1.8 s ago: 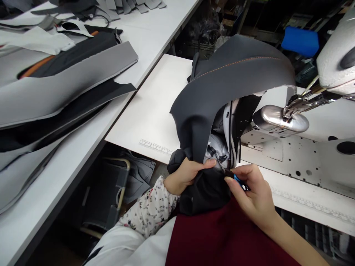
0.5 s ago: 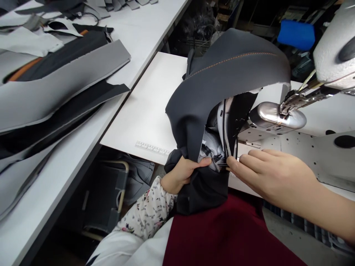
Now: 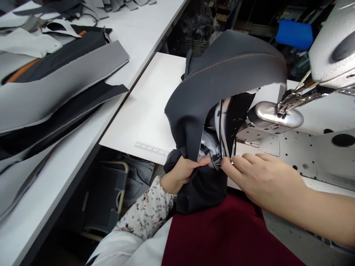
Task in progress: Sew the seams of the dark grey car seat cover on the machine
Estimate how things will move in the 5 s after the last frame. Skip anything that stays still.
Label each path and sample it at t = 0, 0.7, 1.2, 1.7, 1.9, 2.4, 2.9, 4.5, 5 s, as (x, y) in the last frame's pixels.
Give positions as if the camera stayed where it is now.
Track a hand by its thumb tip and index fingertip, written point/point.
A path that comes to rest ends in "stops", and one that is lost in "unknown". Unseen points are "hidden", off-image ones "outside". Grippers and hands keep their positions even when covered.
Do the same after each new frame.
blue-handled thread snips: (225, 163) (224, 162) (226, 160) (229, 158) (221, 159) hidden hidden (231, 171) (230, 172)
right hand: (243, 169)/(230, 164) (246, 165)/(231, 157) (241, 166)/(229, 159) (249, 161)/(233, 155) (244, 162)/(230, 155) (241, 164)/(227, 156) (243, 165)/(227, 157) (231, 175)/(233, 171) (230, 174)/(235, 179)

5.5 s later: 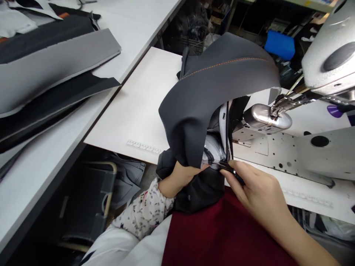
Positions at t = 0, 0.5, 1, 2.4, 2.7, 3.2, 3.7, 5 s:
blue-handled thread snips: (229, 168) (227, 168) (229, 169) (240, 172) (234, 170) (231, 172) stops
right hand: (226, 173)/(230, 171) (224, 170)/(233, 179) (224, 171)/(229, 174) (233, 175)/(230, 166) (228, 174)/(231, 168) (225, 175)/(228, 170) (224, 169)/(224, 172) (223, 171)/(226, 172)

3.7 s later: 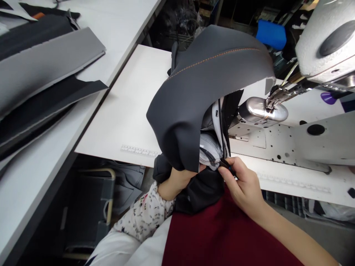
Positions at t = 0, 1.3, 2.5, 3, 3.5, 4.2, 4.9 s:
dark grey car seat cover: (200, 100) (201, 102) (202, 102) (200, 103) (199, 99) (187, 105) (196, 104)
blue-handled thread snips: (228, 167) (227, 169) (230, 170) (227, 168) (250, 173) (269, 149) (269, 149)
left hand: (205, 165)/(200, 161) (205, 166)/(203, 164) (203, 173)/(204, 168) (205, 170)/(207, 169) (198, 160)/(197, 159) (185, 147)/(181, 140) unknown
right hand: (222, 168)/(223, 170) (222, 169)/(225, 171) (223, 173)/(227, 172) (221, 168)/(226, 173) (242, 175)/(242, 172) (309, 162)/(310, 160) outside

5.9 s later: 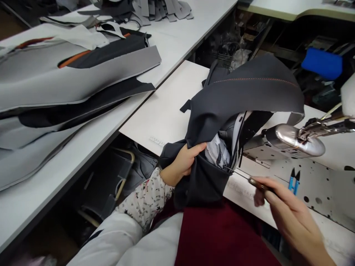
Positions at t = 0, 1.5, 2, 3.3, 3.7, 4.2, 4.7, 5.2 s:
dark grey car seat cover: (229, 117) (224, 117) (224, 118) (223, 120) stops
thin metal awl: (252, 180) (222, 160) (219, 160) hidden (220, 156) (221, 158) (222, 160) (223, 162)
left hand: (208, 143)/(207, 137) (208, 144)/(211, 140) (209, 143)/(211, 139) (209, 148)/(213, 140) (208, 147)/(212, 139) (209, 152)/(211, 142) (211, 155)/(211, 143) (212, 156)/(211, 145)
right hand: (268, 196)/(255, 185) (244, 171)/(222, 157) (240, 166)/(220, 156) (222, 163)/(232, 174) (233, 165)/(219, 153) (237, 168)/(218, 155) (241, 171)/(217, 156) (223, 163)/(224, 161)

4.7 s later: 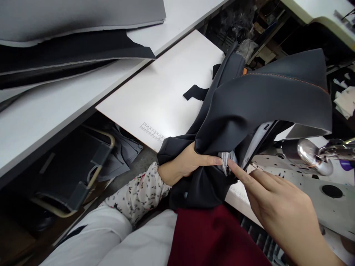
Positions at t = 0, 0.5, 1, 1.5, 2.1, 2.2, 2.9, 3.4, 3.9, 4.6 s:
dark grey car seat cover: (244, 121) (245, 122) (246, 123) (246, 123) (246, 122) (247, 122) (251, 132) (253, 128) (247, 127) (249, 124)
thin metal awl: (235, 168) (235, 170) (231, 167) (231, 168) hidden hidden hidden (243, 171) (232, 172) hidden
left hand: (228, 163)/(224, 146) (229, 165)/(224, 149) (228, 167)/(225, 144) (229, 168)/(224, 148) (228, 168)/(225, 152) (229, 169)/(226, 153) (231, 178)/(228, 179) (228, 176)/(231, 157) (227, 175)/(225, 155) (230, 176)/(226, 155)
right hand: (254, 183)/(231, 163) (234, 170)/(235, 169) (234, 171)/(232, 170) (235, 171)/(232, 173) (225, 170)/(232, 178) (229, 174)/(238, 186) unknown

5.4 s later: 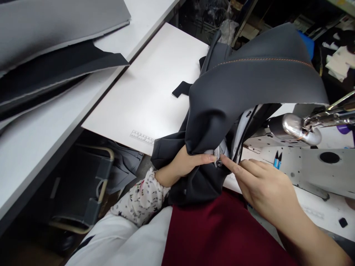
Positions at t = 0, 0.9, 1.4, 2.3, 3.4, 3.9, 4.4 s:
right hand: (240, 171)/(224, 158) (233, 167)/(226, 161) (231, 166)/(225, 163) (232, 168)/(237, 174) (231, 165)/(241, 174) (222, 166)/(227, 174) (241, 176)/(231, 157)

